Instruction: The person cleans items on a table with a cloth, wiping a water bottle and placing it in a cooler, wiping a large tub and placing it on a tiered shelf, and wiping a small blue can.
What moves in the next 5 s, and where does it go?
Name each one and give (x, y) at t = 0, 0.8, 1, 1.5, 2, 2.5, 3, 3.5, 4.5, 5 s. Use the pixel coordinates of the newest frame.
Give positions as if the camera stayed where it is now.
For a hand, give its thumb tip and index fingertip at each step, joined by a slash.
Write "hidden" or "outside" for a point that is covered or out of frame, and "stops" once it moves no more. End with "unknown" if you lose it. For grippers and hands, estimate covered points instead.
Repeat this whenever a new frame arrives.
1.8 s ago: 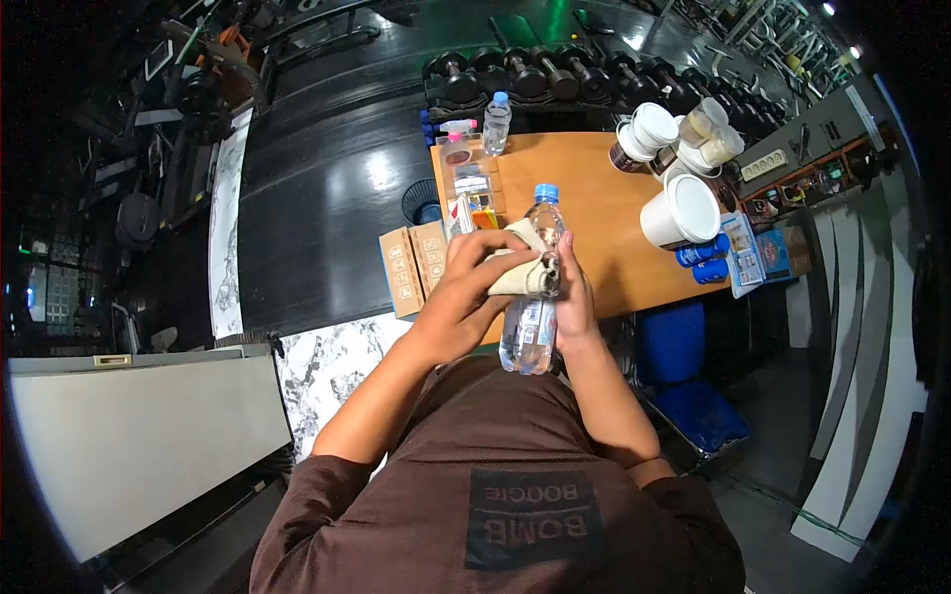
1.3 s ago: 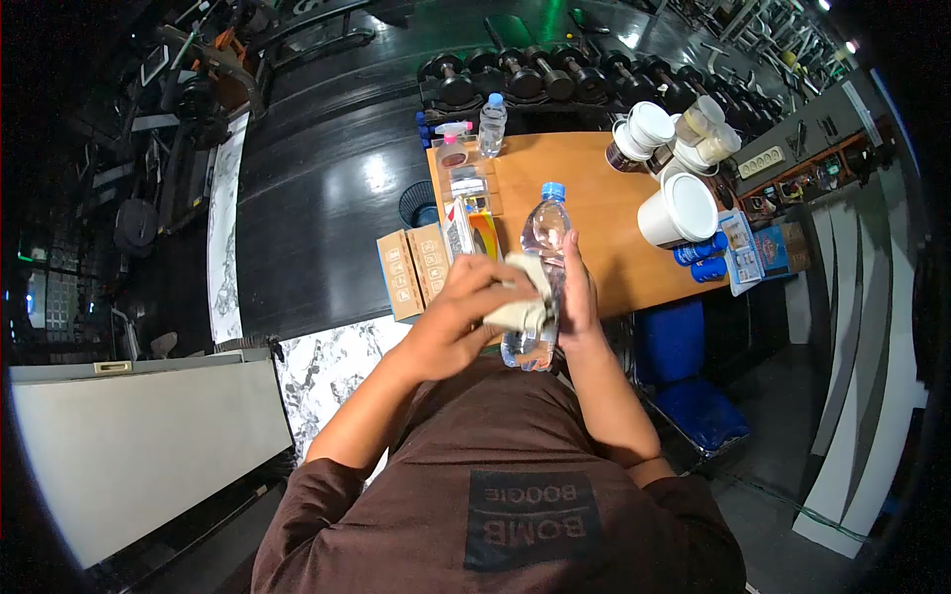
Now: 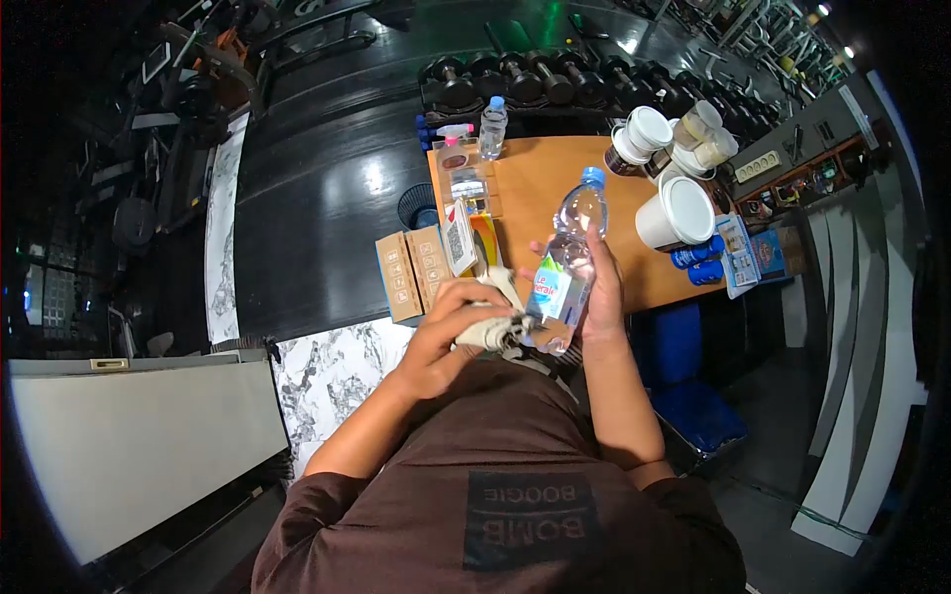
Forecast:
clear water bottle with blue cap: (569, 264) (534, 296) (531, 295) (527, 295) (525, 294) (526, 309) (529, 327) (532, 294) (551, 281) (569, 263)
beige cleaning cloth: (499, 322) (545, 245) (514, 213) (535, 237) (522, 232) (539, 250) (541, 266) (518, 251) (522, 270) (524, 321)
left hand: (486, 342)/(509, 310) (521, 277)/(538, 247) (499, 238)/(512, 211) (509, 272)/(527, 241) (508, 278)/(528, 233) (522, 297)/(549, 253) (526, 314)/(551, 270) (503, 296)/(520, 257) (498, 315)/(520, 283) (493, 340)/(514, 322)
right hand: (598, 227)/(565, 222) (557, 266)/(516, 266) (564, 253)/(513, 263) (555, 253)/(520, 239) (548, 257)/(528, 225) (558, 251)/(525, 234) (565, 268)/(539, 247) (566, 246)/(526, 239) (590, 230)/(546, 221) (577, 231)/(569, 223)

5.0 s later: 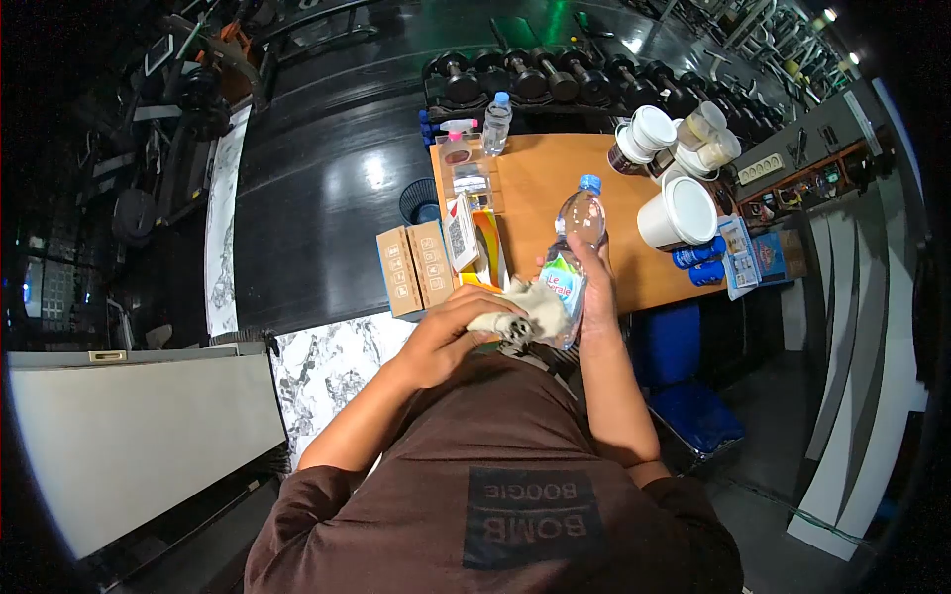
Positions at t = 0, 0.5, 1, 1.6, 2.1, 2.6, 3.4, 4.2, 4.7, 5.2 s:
clear water bottle with blue cap: (572, 260) (542, 282) (542, 299) (525, 293) (514, 314) (476, 314) (479, 276) (464, 297) (479, 286) (485, 286)
beige cleaning cloth: (526, 316) (479, 203) (556, 247) (519, 186) (512, 266) (475, 216) (472, 342) (431, 367) (457, 391) (443, 388)
left hand: (495, 335)/(517, 317) (465, 237)/(472, 207) (530, 294)/(554, 244) (503, 229)/(524, 186) (487, 309)/(511, 264) (468, 263)/(479, 219) (441, 371)/(466, 341) (401, 377)/(425, 359) (421, 408)/(447, 388) (411, 411)/(434, 389)
right hand: (581, 228)/(573, 219) (566, 245)/(525, 256) (573, 253)/(535, 240) (559, 250)/(504, 273) (542, 251)/(507, 241) (510, 264)/(466, 272) (507, 262)/(468, 264) (493, 253)/(442, 271) (518, 243)/(452, 272) (495, 262)/(460, 273)

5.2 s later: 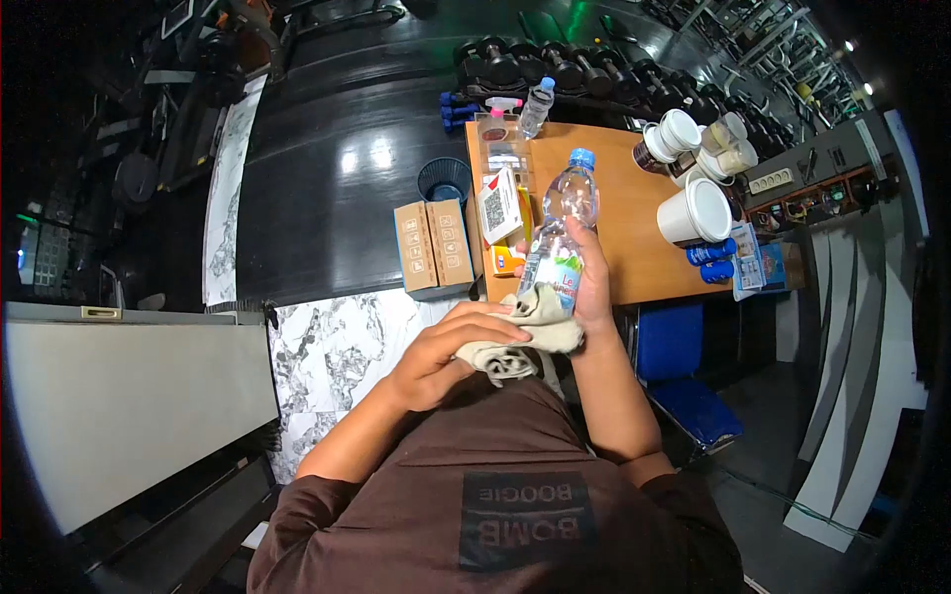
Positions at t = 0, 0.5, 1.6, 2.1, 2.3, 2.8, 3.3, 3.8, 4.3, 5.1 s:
clear water bottle with blue cap: (563, 241) (524, 262) (504, 279) (514, 275) (518, 278) (529, 283) (542, 235) (554, 241) (527, 265) (519, 284)
beige cleaning cloth: (523, 336) (439, 205) (493, 176) (511, 244) (518, 222) (527, 229) (540, 283) (510, 327) (433, 204) (473, 217)
left hand: (484, 361)/(514, 336) (419, 254)/(434, 211) (473, 218)/(500, 169) (484, 273)/(496, 228) (490, 264)/(518, 220) (492, 279)/(524, 232) (495, 315)/(528, 287) (461, 334)/(490, 322) (416, 208)/(437, 194) (443, 213)/(468, 193)
right hand: (576, 218)/(538, 226) (558, 219)/(504, 231) (531, 225)/(475, 258) (541, 233)/(491, 242) (547, 229)/(502, 222) (554, 228)/(518, 218) (580, 210)/(526, 222) (573, 222)/(531, 220) (561, 231)/(512, 225) (545, 249)/(497, 253)

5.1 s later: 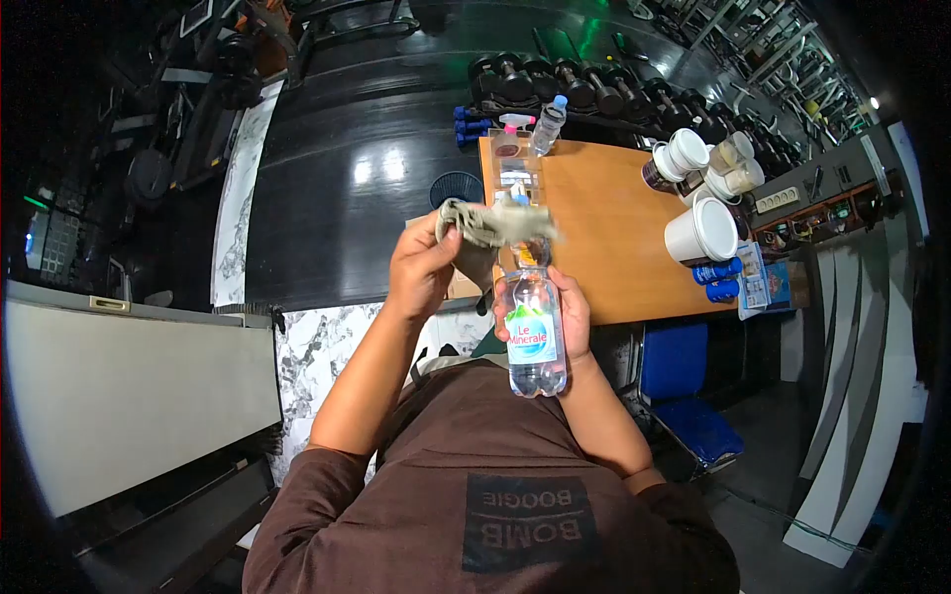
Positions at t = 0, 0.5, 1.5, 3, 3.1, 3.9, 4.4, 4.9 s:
clear water bottle with blue cap: (529, 297) (529, 307) (533, 256) (536, 276) (528, 278) (525, 292) (535, 257) (537, 267)
beige cleaning cloth: (487, 230) (536, 253) (540, 293) (454, 253) (457, 210) (521, 235) (519, 271) (523, 303)
left hand: (459, 226)/(483, 207) (509, 289)/(539, 252) (516, 330)/(537, 297) (427, 263)/(451, 240) (439, 237)/(453, 209) (498, 271)/(525, 234) (483, 297)/(504, 269) (488, 307)/(507, 286)
right hand: (555, 264)/(509, 267) (565, 266)/(519, 253) (567, 261)/(526, 256) (566, 246)/(523, 238) (557, 256)/(512, 249) (559, 257)/(511, 251) (561, 236)/(524, 229) (551, 236)/(519, 241)

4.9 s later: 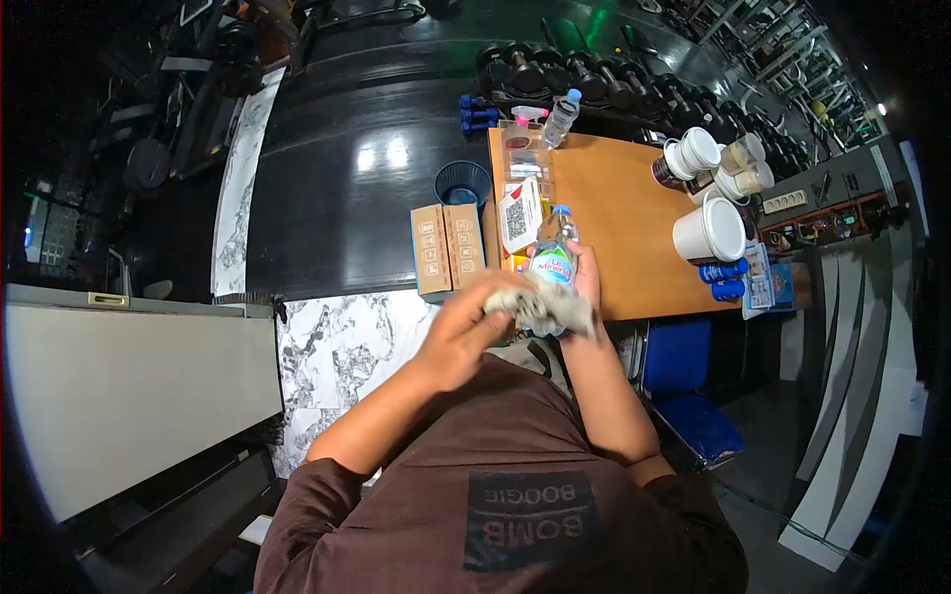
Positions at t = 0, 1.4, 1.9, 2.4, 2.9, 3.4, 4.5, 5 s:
clear water bottle with blue cap: (554, 267) hidden (554, 264) (614, 271) (607, 306) (511, 447) (454, 491) (456, 495)
beige cleaning cloth: (545, 309) (568, 301) (571, 302) (533, 267) (531, 292) (453, 369) (401, 409) (405, 412)
left hand: (509, 312)/(529, 291) (552, 320)/(575, 294) (548, 317)/(577, 288) (527, 237)/(532, 236) (540, 261)/(546, 267) (477, 354)/(481, 366) (421, 408)/(414, 414) (422, 407)/(413, 413)
right hand: (569, 236)/(536, 241) (560, 258)/(532, 252) (578, 262)/(548, 256) (645, 252)/(614, 245) (634, 301)/(650, 288) (518, 446)/(542, 451) (455, 480)/(461, 503) (467, 484)/(455, 507)

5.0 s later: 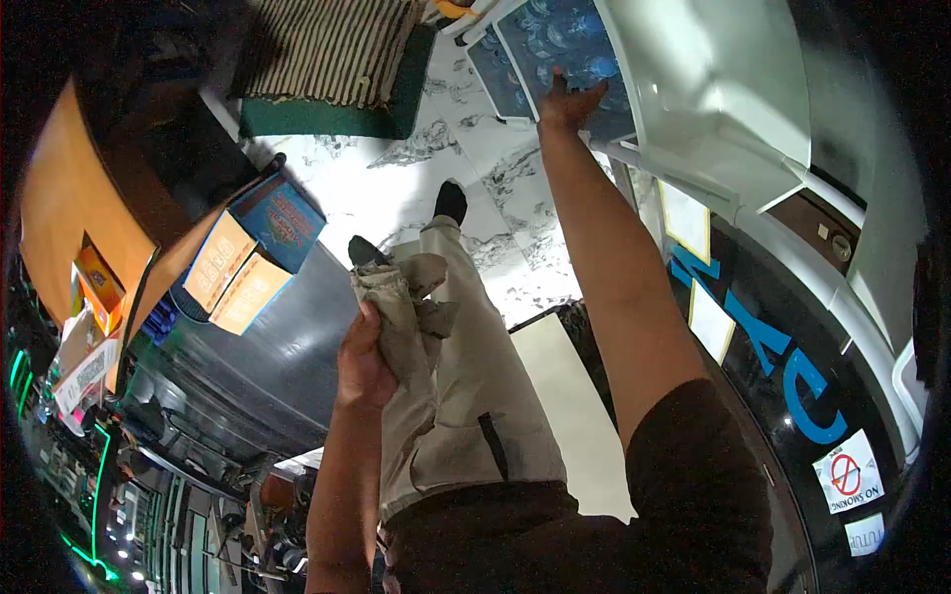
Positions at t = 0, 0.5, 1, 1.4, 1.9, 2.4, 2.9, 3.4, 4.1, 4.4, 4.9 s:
beige cleaning cloth: (398, 312) (412, 298) (383, 358) (310, 499) (114, 513) hidden hidden hidden hidden hidden hidden
left hand: (362, 295)/(402, 276) (385, 277)/(428, 260) (326, 339)/(377, 301) (223, 498)/(271, 447) (81, 501)/(59, 466) unknown
right hand: (549, 62)/(608, 74) (559, 66)/(587, 78) (563, 104)/(571, 97) (501, 222)/(495, 179) unknown

